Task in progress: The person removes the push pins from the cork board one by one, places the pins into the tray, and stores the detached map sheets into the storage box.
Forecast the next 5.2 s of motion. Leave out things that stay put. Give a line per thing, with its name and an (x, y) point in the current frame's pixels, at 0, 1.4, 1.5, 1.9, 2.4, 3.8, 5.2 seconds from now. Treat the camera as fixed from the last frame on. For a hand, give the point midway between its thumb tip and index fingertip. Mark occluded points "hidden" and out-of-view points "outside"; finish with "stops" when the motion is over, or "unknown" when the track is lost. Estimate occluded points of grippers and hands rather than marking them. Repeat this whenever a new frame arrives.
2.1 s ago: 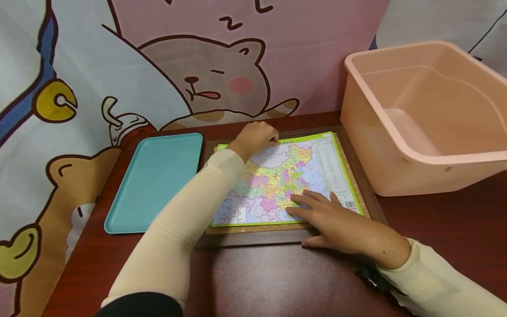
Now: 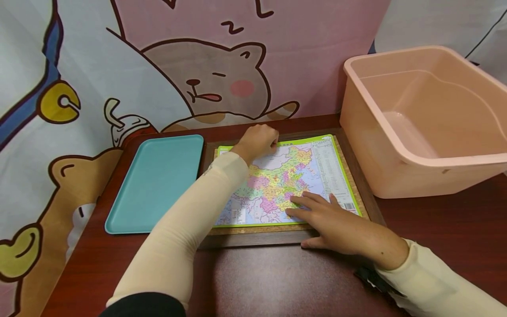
left hand: (279, 147) (238, 138) (232, 139) (210, 143) (192, 156) (194, 156) (224, 159)

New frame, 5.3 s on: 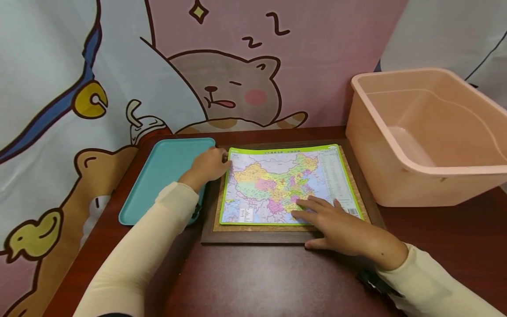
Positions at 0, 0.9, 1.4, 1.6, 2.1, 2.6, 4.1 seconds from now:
green-bordered map sheet: (288, 185) (287, 184) (288, 184) (287, 184) (287, 184) (284, 185) (276, 173)
left hand: (236, 161) (239, 154) (238, 154) (238, 153) (237, 155) (233, 156) (219, 145)
right hand: (303, 230) (302, 230) (320, 214) (345, 205) (438, 189) (467, 189) (460, 192)

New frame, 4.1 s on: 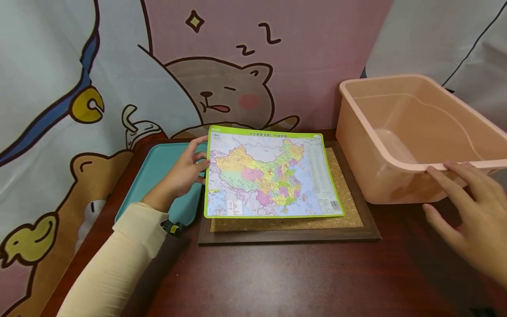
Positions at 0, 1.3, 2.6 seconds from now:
green-bordered map sheet: (270, 173) (304, 123) (364, 123)
left hand: (214, 147) (227, 114) (309, 87)

